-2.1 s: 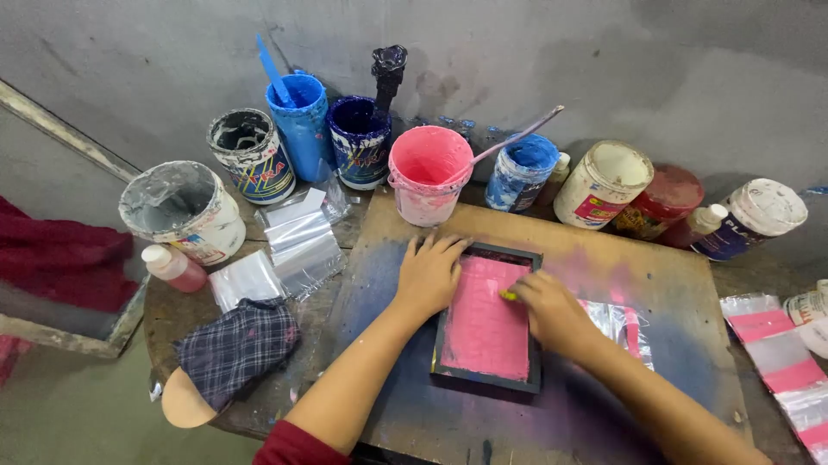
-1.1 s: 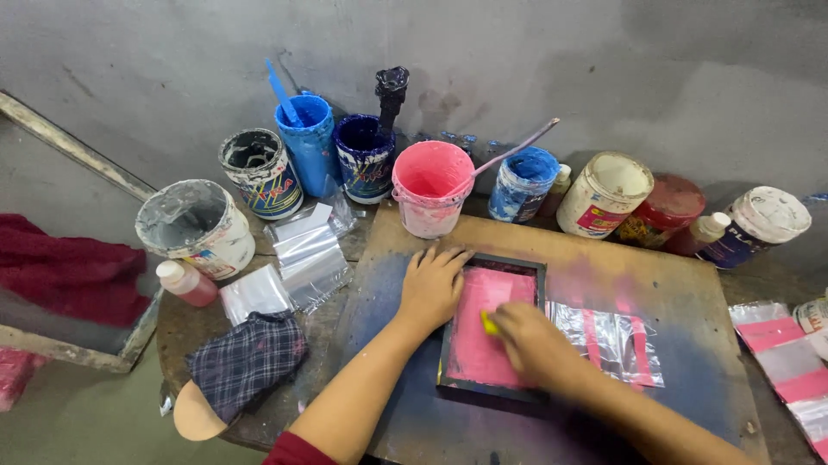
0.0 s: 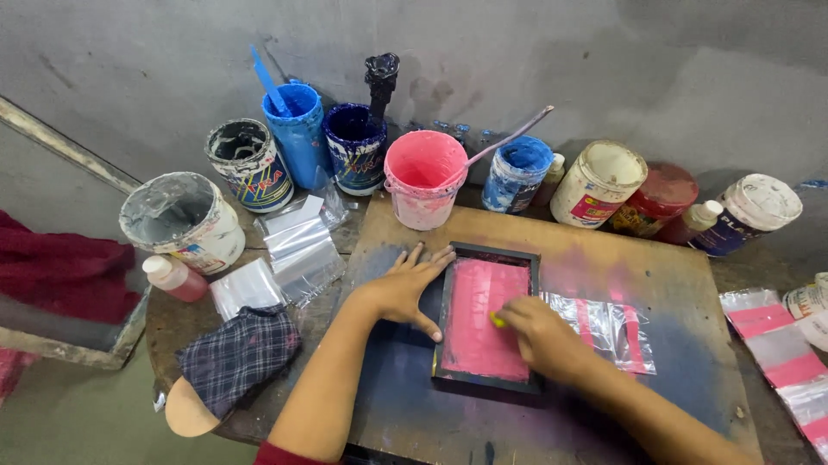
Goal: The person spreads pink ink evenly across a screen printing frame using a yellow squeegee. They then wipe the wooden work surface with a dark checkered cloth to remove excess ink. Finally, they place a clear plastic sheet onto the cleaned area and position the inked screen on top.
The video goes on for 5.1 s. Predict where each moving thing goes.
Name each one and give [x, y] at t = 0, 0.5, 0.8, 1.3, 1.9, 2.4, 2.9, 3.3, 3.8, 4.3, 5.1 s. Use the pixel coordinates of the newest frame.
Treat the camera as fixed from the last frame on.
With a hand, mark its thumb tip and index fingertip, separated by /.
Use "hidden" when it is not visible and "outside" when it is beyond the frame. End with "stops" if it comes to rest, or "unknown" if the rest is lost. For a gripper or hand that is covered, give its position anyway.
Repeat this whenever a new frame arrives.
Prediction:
yellow squeegee: [498, 319] [500, 295] [490, 266] [489, 361] [476, 282] [476, 322] [463, 320] [477, 301] [486, 344] [509, 265] [490, 290]
left hand: [448, 348]/[454, 252] [443, 343]/[454, 254] [443, 342]/[453, 252] [442, 345]/[455, 255] [454, 346]/[446, 257] [455, 350]/[443, 273] [455, 347]/[439, 277] [455, 351]/[441, 278] [453, 348]/[446, 264] [455, 350]/[449, 266] [458, 353]/[453, 263]
right hand: [513, 324]/[497, 319] [511, 300]/[492, 299] [496, 272]/[490, 268] [503, 365]/[486, 359] [488, 289]/[475, 283] [491, 327]/[480, 323] [480, 324]/[459, 318] [487, 306]/[476, 304] [506, 348]/[483, 341] [511, 269]/[507, 266] [500, 299]/[492, 290]

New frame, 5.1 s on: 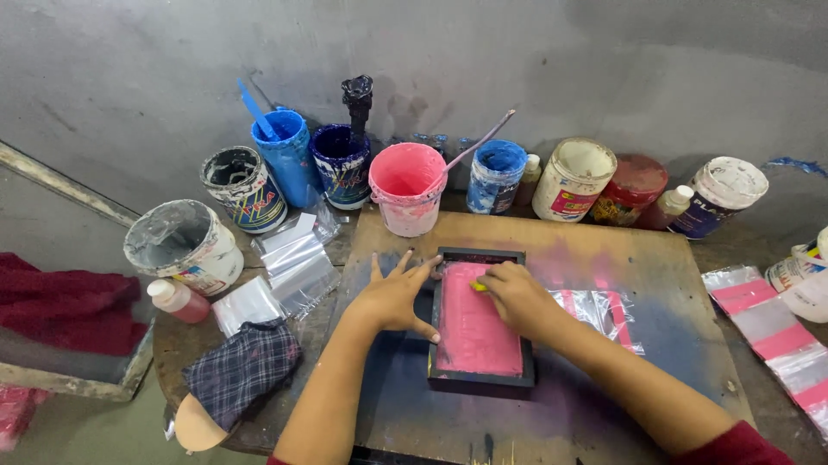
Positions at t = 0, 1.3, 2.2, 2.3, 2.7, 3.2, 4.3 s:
yellow squeegee: [479, 285] [487, 288] [470, 276] [465, 270] [467, 352] [455, 265] [468, 331]
left hand: [447, 344]/[438, 261] [447, 346]/[437, 278] [444, 345]/[433, 284] [445, 344]/[432, 284] [440, 342]/[438, 270] [445, 343]/[429, 286] [441, 342]/[436, 265]
right hand: [489, 293]/[480, 285] [498, 293]/[489, 290] [479, 280]/[472, 279] [473, 273]/[465, 274] [487, 356]/[464, 352] [462, 269]/[459, 271] [485, 336]/[463, 330]

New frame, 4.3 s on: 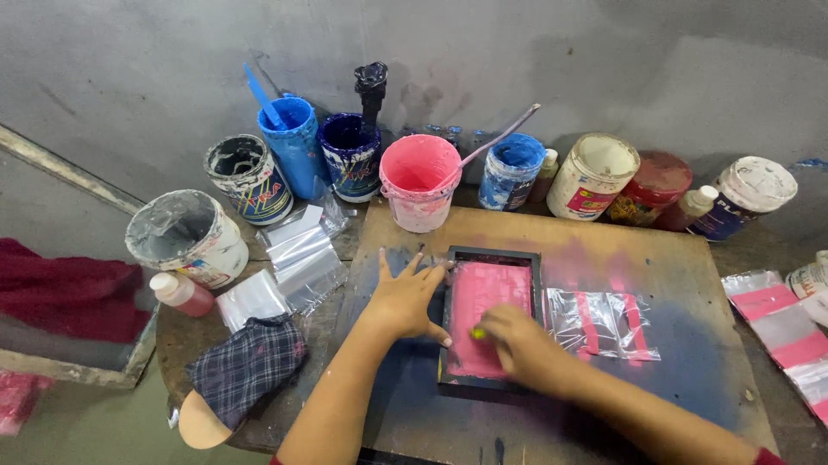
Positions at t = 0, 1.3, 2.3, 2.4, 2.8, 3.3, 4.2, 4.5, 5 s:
yellow squeegee: [479, 333] [511, 265] [482, 306] [482, 337] [504, 276] [501, 348] [483, 362] [496, 264] [508, 247]
left hand: [452, 345]/[447, 265] [455, 349]/[441, 290] [454, 348]/[446, 278] [453, 348]/[446, 277] [453, 349]/[445, 278] [451, 348]/[448, 269] [454, 349]/[445, 281] [453, 296]/[442, 276] [457, 289]/[440, 298]
right hand: [496, 339]/[474, 332] [516, 269]/[513, 266] [489, 320]/[482, 311] [494, 349]/[484, 340] [514, 282]/[506, 276] [529, 351]/[500, 353] [500, 363]/[488, 359] [502, 257]/[495, 254] [539, 266]/[530, 252]

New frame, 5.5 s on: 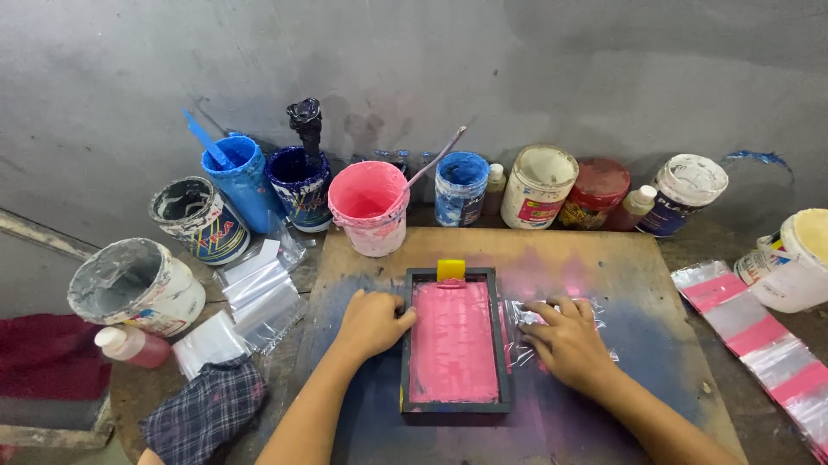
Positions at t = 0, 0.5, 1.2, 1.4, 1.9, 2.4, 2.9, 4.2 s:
black screen printing frame with pink ink: [454, 341] [454, 342] [452, 339] [451, 337] [452, 335] [452, 336] [439, 328] [338, 324]
left hand: [411, 311]/[389, 326] [411, 311]/[388, 327] [409, 309]/[386, 325] [409, 306]/[385, 325] [409, 306]/[383, 323] [409, 303]/[383, 321] [395, 299]/[371, 315] [306, 288]/[289, 299]
right hand: [523, 338]/[520, 331] [525, 340]/[524, 332] [526, 340]/[521, 333] [527, 340]/[522, 334] [526, 340]/[519, 327] [524, 339]/[518, 325] [529, 330]/[519, 307] [427, 323]/[416, 301]

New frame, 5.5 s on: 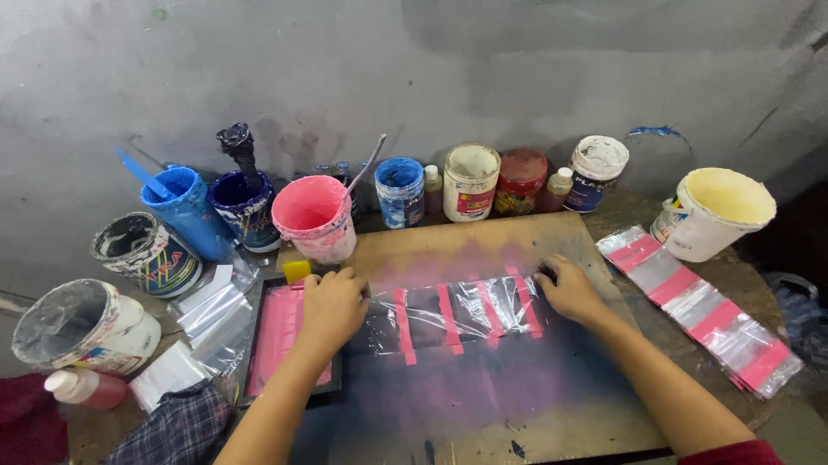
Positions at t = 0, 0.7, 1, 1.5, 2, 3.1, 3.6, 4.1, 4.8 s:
clear plastic sheet with pink stripes: [453, 314] [454, 310] [494, 276] [657, 290] [681, 295] [707, 299] stops
dark checkered cloth: [172, 429] [172, 429] [172, 429] [172, 429] [172, 429] [172, 429] [172, 429] [228, 395] [383, 237]
left hand: [364, 302]/[362, 299] [367, 298]/[363, 295] [399, 253]/[396, 247] [581, 201]/[581, 193] [619, 212]/[625, 190] [571, 240]/[577, 213] [337, 319]/[327, 292] [202, 408]/[166, 396] [376, 269]/[378, 248]
right hand: [538, 274]/[534, 270] [534, 273]/[532, 270] [607, 266]/[602, 262] [774, 327]/[771, 321] [780, 342]/[776, 337] [688, 322]/[680, 302] [442, 331]/[429, 323] [270, 415]/[249, 403] [432, 241]/[395, 235]

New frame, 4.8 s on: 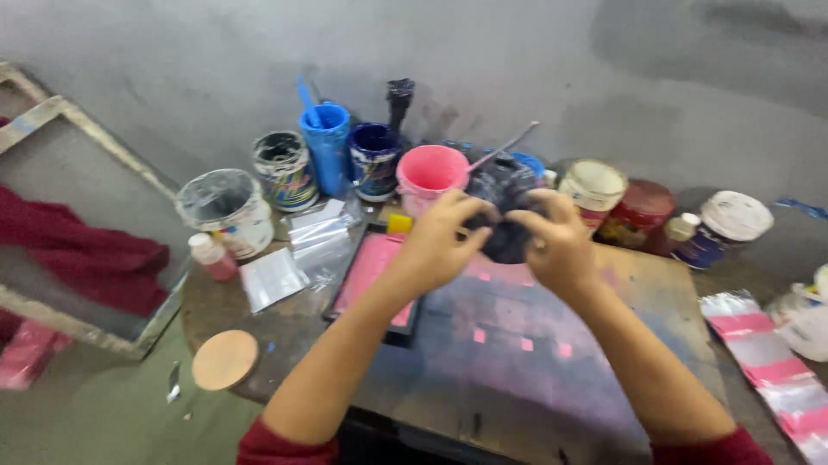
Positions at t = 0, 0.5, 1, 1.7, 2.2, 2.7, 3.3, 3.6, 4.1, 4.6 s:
dark checkered cloth: [502, 209] [722, 227] [660, 254] [652, 251] [646, 247] [655, 254] [664, 263] [659, 259] [657, 263] [664, 255]
left hand: [487, 234]/[496, 216] [643, 264]/[659, 248] [582, 288]/[598, 288] [571, 291]/[594, 290] [576, 281]/[594, 279] [579, 284]/[596, 284] [574, 301]/[597, 305] [579, 306]/[602, 304] [575, 294]/[592, 300] [586, 276]/[596, 277]
right hand: [536, 232]/[507, 214] [710, 276]/[689, 248] [616, 303]/[609, 292] [612, 302]/[608, 290] [608, 286]/[600, 283] [606, 289]/[600, 288] [633, 304]/[621, 299] [647, 322]/[620, 308] [648, 315]/[609, 306] [637, 303]/[608, 282]

